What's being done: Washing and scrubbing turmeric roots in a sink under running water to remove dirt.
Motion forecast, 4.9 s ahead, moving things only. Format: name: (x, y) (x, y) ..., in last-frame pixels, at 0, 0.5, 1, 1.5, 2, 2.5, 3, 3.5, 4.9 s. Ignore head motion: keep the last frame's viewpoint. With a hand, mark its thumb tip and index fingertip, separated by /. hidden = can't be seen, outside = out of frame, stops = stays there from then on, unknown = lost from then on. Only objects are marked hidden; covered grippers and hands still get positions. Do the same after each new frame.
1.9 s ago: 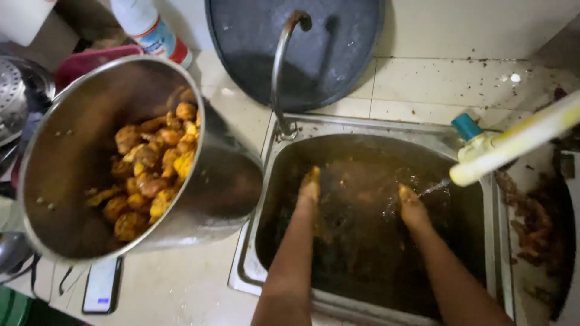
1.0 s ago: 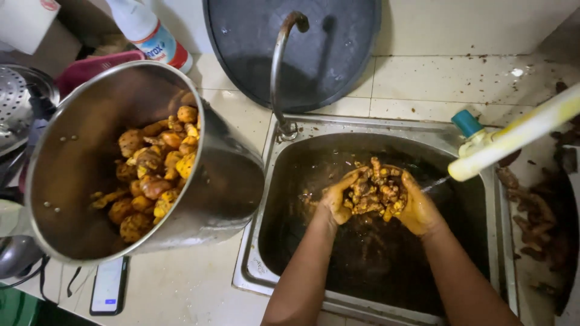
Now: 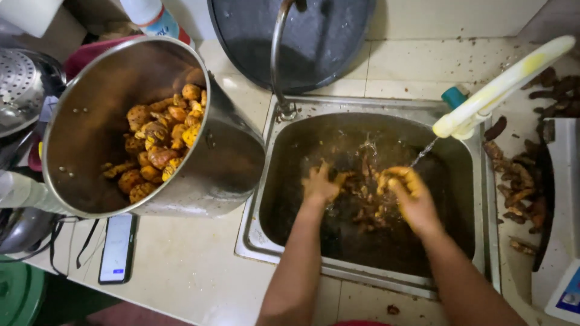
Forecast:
steel wool scrubber: hidden hidden hidden hidden (399, 173) (384, 160) (359, 141) hidden (346, 182)
knobby turmeric root: (386, 182) (395, 175) (391, 176) (386, 176) (387, 176) (388, 175) (390, 174) (395, 170) (394, 189)
left hand: (348, 176)/(329, 163) (334, 193)/(331, 184) (406, 192)/(396, 171) (351, 166)/(330, 155) (411, 183)/(392, 157) (392, 164)/(382, 148) (365, 153)/(352, 136) (360, 182)/(353, 171) (390, 195)/(392, 161)
right hand: (392, 182)/(391, 170) (410, 169)/(388, 161) (397, 177)/(390, 169) (398, 173)/(388, 166) (394, 164)/(388, 175) (399, 169)/(389, 166) (395, 175)/(386, 165) (395, 173)/(389, 162) (387, 173)/(389, 167)

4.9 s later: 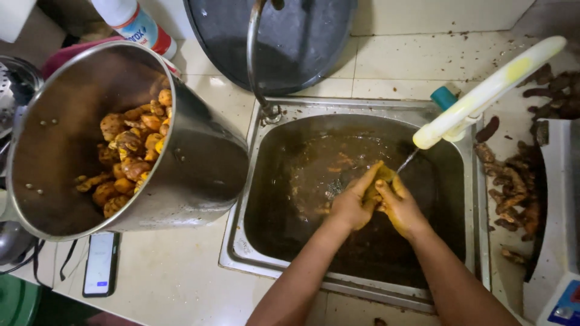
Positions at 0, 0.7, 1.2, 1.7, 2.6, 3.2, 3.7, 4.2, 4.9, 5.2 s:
green scrub brush with yellow-stained bristles: (373, 184) (366, 183) (369, 175) (375, 188) (362, 180) (364, 197) (364, 186) (367, 189) (369, 196) (366, 190)
knobby turmeric root: (382, 193) (383, 191) (385, 186) (388, 194) (388, 182) (384, 183) stops
left hand: (378, 200)/(380, 165) (379, 196)/(371, 168) (361, 190)/(362, 163) (380, 202)/(374, 175) (371, 190)/(358, 180) (366, 208)/(363, 183) (371, 199)/(358, 181) (365, 205)/(365, 182) (366, 209)/(368, 188) (363, 205)/(361, 181)
right hand: (375, 177)/(378, 170) (402, 163)/(375, 174) (374, 182)/(375, 177) (386, 168)/(379, 167) (394, 168)/(382, 172) (370, 185)/(377, 179) (395, 169)/(382, 171) (366, 193)/(375, 176) (366, 201)/(372, 182) (366, 192)/(377, 178)

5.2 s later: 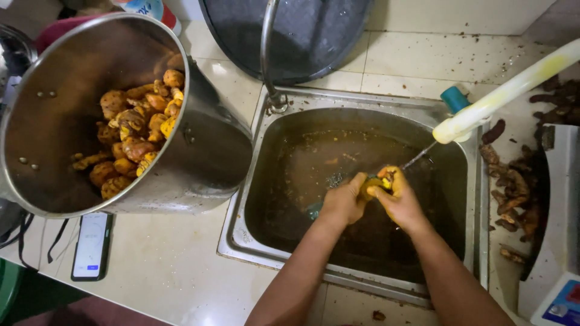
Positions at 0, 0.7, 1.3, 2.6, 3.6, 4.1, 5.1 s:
green scrub brush with yellow-stained bristles: (370, 187) (348, 188) (367, 180) (364, 192) (372, 174) (381, 179) (379, 173)
left hand: (365, 201)/(365, 177) (336, 196)/(335, 176) (363, 189)/(363, 170) (361, 179)/(384, 184) (377, 186)/(369, 165) (378, 195)/(374, 169) (377, 187)/(376, 158)
right hand: (370, 188)/(380, 175) (395, 198)/(397, 188) (401, 164)/(378, 169) (538, 121)/(570, 102) (401, 176)/(393, 163) (384, 181)/(389, 170) (387, 180)/(388, 172)

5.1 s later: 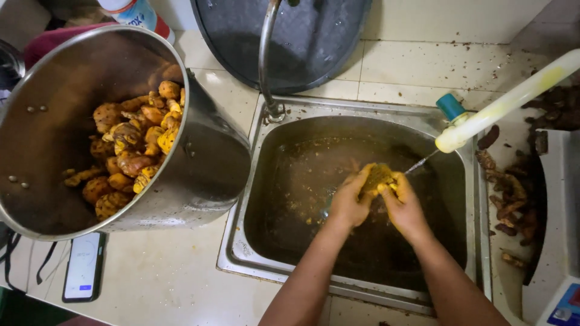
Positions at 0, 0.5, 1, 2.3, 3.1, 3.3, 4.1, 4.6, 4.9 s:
green scrub brush with yellow-stained bristles: (375, 178) (373, 179) (379, 185) (354, 170) (381, 181) (386, 182) (375, 176) (367, 172) (377, 182)
left hand: (373, 193)/(372, 164) (372, 193)/(369, 166) (373, 195)/(377, 171) (359, 182)/(349, 165) (376, 198)/(374, 175) (377, 199)/(380, 176) (376, 190)/(370, 163) (370, 185)/(359, 163) (378, 197)/(372, 174)
right hand: (384, 185)/(384, 177) (381, 186)/(382, 183) (380, 192)/(390, 176) (395, 177)/(382, 175) (372, 184)/(380, 175) (375, 181)/(378, 178) (379, 184)/(383, 179) (405, 173)/(386, 176) (381, 183)/(382, 178)

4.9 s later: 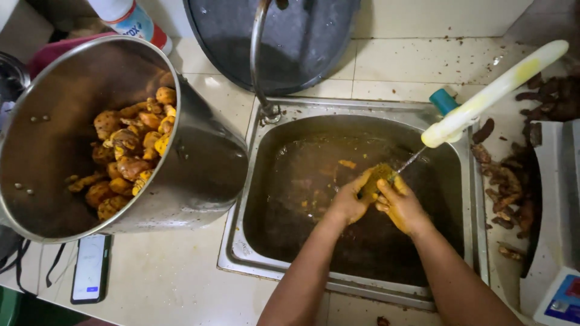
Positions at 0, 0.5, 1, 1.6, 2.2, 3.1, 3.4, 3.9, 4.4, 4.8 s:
green scrub brush with yellow-stained bristles: (375, 180) (374, 173) (384, 183) (365, 170) (382, 180) (333, 179) (356, 173) (355, 170) (374, 176) (369, 185)
knobby turmeric root: (386, 191) (391, 182) (393, 183) (395, 183) (392, 191) (387, 183) (391, 179) (377, 186) (388, 185) (392, 184)
left hand: (376, 195)/(371, 172) (375, 188)/(366, 164) (382, 195)/(385, 170) (366, 186)/(355, 159) (378, 198)/(375, 174) (333, 198)/(324, 176) (363, 187)/(359, 176) (357, 183)/(353, 174) (373, 192)/(366, 169) (375, 196)/(368, 172)
right hand: (379, 181)/(380, 176) (420, 162)/(388, 166) (394, 165)/(391, 171) (417, 166)/(388, 177) (380, 180)/(384, 170) (398, 172)/(383, 172) (400, 174)/(395, 169) (384, 179)/(379, 174) (376, 184)/(376, 178) (377, 180)/(377, 168)

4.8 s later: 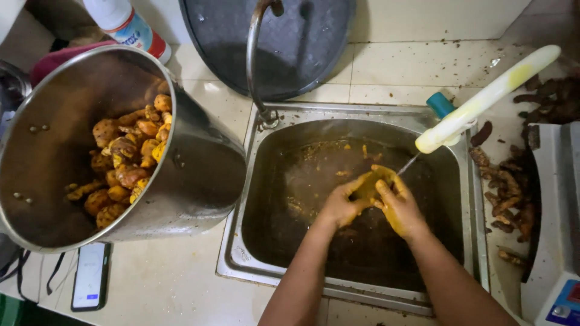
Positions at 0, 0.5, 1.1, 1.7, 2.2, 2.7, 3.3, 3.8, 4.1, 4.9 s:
green scrub brush with yellow-stained bristles: (368, 186) (373, 180) (332, 175) (369, 186) (341, 166) (360, 167) (311, 157) hidden hidden hidden
steel wool scrubber: hidden hidden hidden hidden hidden hidden hidden (350, 180) (363, 175) (365, 178)
knobby turmeric root: (391, 184) (395, 183) (397, 178) (389, 190) (391, 181) (391, 186) (392, 181) (384, 185) (375, 189) hidden
left hand: (374, 197)/(367, 173) (363, 195)/(367, 171) (328, 188)/(325, 168) (371, 202)/(367, 178) (345, 180)/(332, 160) (354, 181)/(353, 158) (320, 183)/(309, 159) (365, 181)/(347, 178) (371, 180)/(357, 173) (370, 185)/(355, 171)
right hand: (376, 181)/(376, 168) (371, 187)/(383, 169) (380, 184)/(390, 175) (370, 190)/(380, 175) (405, 165)/(383, 177) (406, 171)/(385, 185) (406, 169)/(387, 172) (386, 181)/(382, 176) (372, 194)/(370, 183) (367, 194)/(370, 183)

